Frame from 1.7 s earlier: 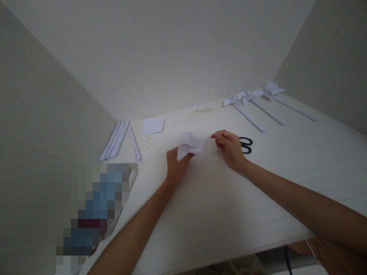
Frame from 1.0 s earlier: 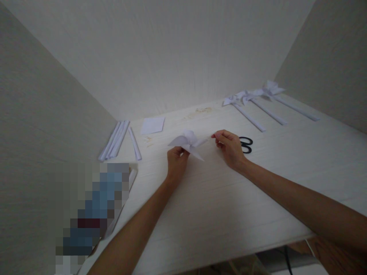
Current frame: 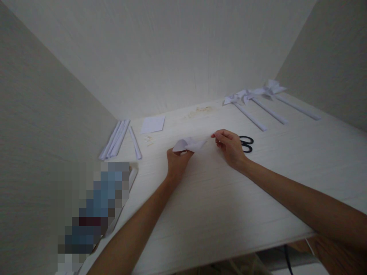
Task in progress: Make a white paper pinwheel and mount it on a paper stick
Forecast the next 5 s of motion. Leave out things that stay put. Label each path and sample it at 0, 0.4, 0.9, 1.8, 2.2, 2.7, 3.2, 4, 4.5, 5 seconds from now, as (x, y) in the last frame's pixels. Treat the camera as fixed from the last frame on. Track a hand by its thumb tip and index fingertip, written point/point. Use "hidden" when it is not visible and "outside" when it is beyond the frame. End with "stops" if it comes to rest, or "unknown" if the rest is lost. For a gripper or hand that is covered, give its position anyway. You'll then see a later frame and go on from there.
white paper pinwheel head: (188, 144) (186, 139) (185, 139) (188, 138) (196, 140) (201, 144) (205, 142) stops
left hand: (194, 148)/(192, 147) (190, 145)/(191, 148) (188, 147)/(191, 149) (191, 146)/(193, 147) (194, 149)/(198, 151) (197, 152)/(199, 156) (200, 150)/(198, 152) stops
right hand: (215, 134)/(213, 138) (214, 135)/(213, 138) (214, 135)/(213, 139) (217, 134)/(218, 136) (209, 142)/(207, 142) (204, 146)/(204, 145) (208, 143)/(207, 144) stops

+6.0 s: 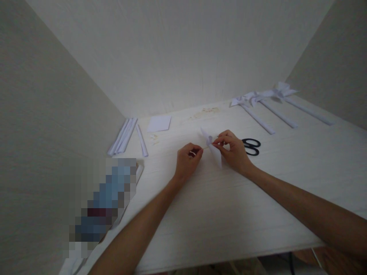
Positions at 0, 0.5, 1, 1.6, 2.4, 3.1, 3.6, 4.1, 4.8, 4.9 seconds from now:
white paper pinwheel head: (211, 144) (210, 143) (211, 145) (211, 145) (211, 145) (211, 146) (211, 145) (222, 136) (217, 138) (217, 138)
rolled white paper stick: (142, 141) (142, 141) (142, 141) (142, 141) (142, 141) (147, 130) (150, 122) (196, 159) (193, 181) (194, 180)
left hand: (202, 150)/(203, 153) (199, 148)/(199, 153) (162, 126)/(163, 132) (130, 116)/(129, 120) (142, 134)/(137, 134) unknown
right hand: (213, 144)/(213, 146) (213, 144)/(213, 146) (214, 145)/(214, 146) (214, 145)/(213, 147) (214, 145)/(213, 147) (213, 145)/(213, 147) (215, 143)/(214, 145) (226, 137)/(224, 136) (221, 139)/(220, 139) (221, 139)/(220, 139)

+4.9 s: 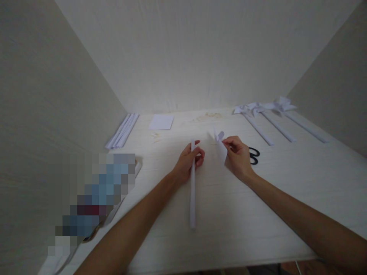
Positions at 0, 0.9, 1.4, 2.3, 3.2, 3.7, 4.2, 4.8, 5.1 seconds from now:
white paper pinwheel head: (219, 144) (216, 146) (212, 146) (212, 146) (202, 139) (183, 134) (186, 129) (198, 119) (196, 119)
rolled white paper stick: (193, 183) (189, 185) (190, 186) (192, 188) (188, 185) (188, 179) (192, 173) (200, 162) (200, 162)
left hand: (201, 147)/(202, 143) (205, 149)/(211, 147) (208, 150)/(211, 159) (209, 151)/(209, 163) (198, 146)/(200, 153) (185, 142)/(188, 146) (188, 142)/(193, 140) (202, 148)/(204, 144) (202, 148)/(203, 143)
right hand: (223, 145)/(222, 144) (219, 146)/(218, 147) (216, 148)/(217, 150) (215, 149)/(217, 152) (220, 148)/(224, 147) (195, 189)/(184, 179) (196, 184)/(187, 179) (201, 172)/(196, 170) (202, 172)/(197, 167)

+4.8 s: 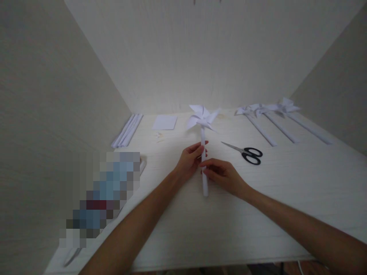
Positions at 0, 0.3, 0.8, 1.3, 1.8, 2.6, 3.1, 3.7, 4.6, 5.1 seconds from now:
white paper pinwheel head: (202, 118) (201, 119) (200, 119) (199, 120) (194, 124) (237, 79) (328, 93) (299, 121) (298, 125) (297, 125)
rolled white paper stick: (204, 160) (204, 161) (205, 161) (208, 162) (212, 160) (252, 120) (338, 128) (317, 145) stops
right hand: (204, 171)/(199, 169) (205, 170)/(201, 166) (204, 167)/(210, 162) (204, 166)/(210, 166) (208, 161)/(213, 162) (253, 125)/(250, 128) (335, 132)/(336, 134) (320, 150)/(320, 150) (319, 150)/(319, 152) (322, 150)/(322, 151)

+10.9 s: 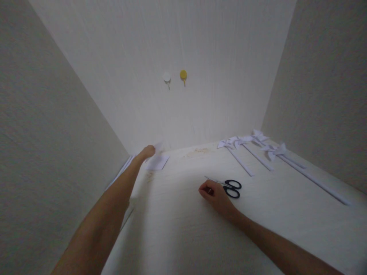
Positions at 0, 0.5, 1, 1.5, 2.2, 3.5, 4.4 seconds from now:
square white paper sheet: (157, 150) (191, 173) (187, 200) (187, 209) (185, 213) (193, 214) (194, 215)
left hand: (161, 144)/(162, 142) (184, 176)/(186, 167) (177, 198)/(187, 184) (186, 195)/(188, 192) (191, 196)/(191, 195) (197, 204)/(198, 203) (197, 203)/(198, 204)
right hand: (202, 191)/(201, 194) (208, 186)/(209, 169) (199, 212)/(187, 208) (198, 227)/(186, 222) (194, 227)/(190, 226) (195, 206)/(203, 213) (196, 206)/(204, 211)

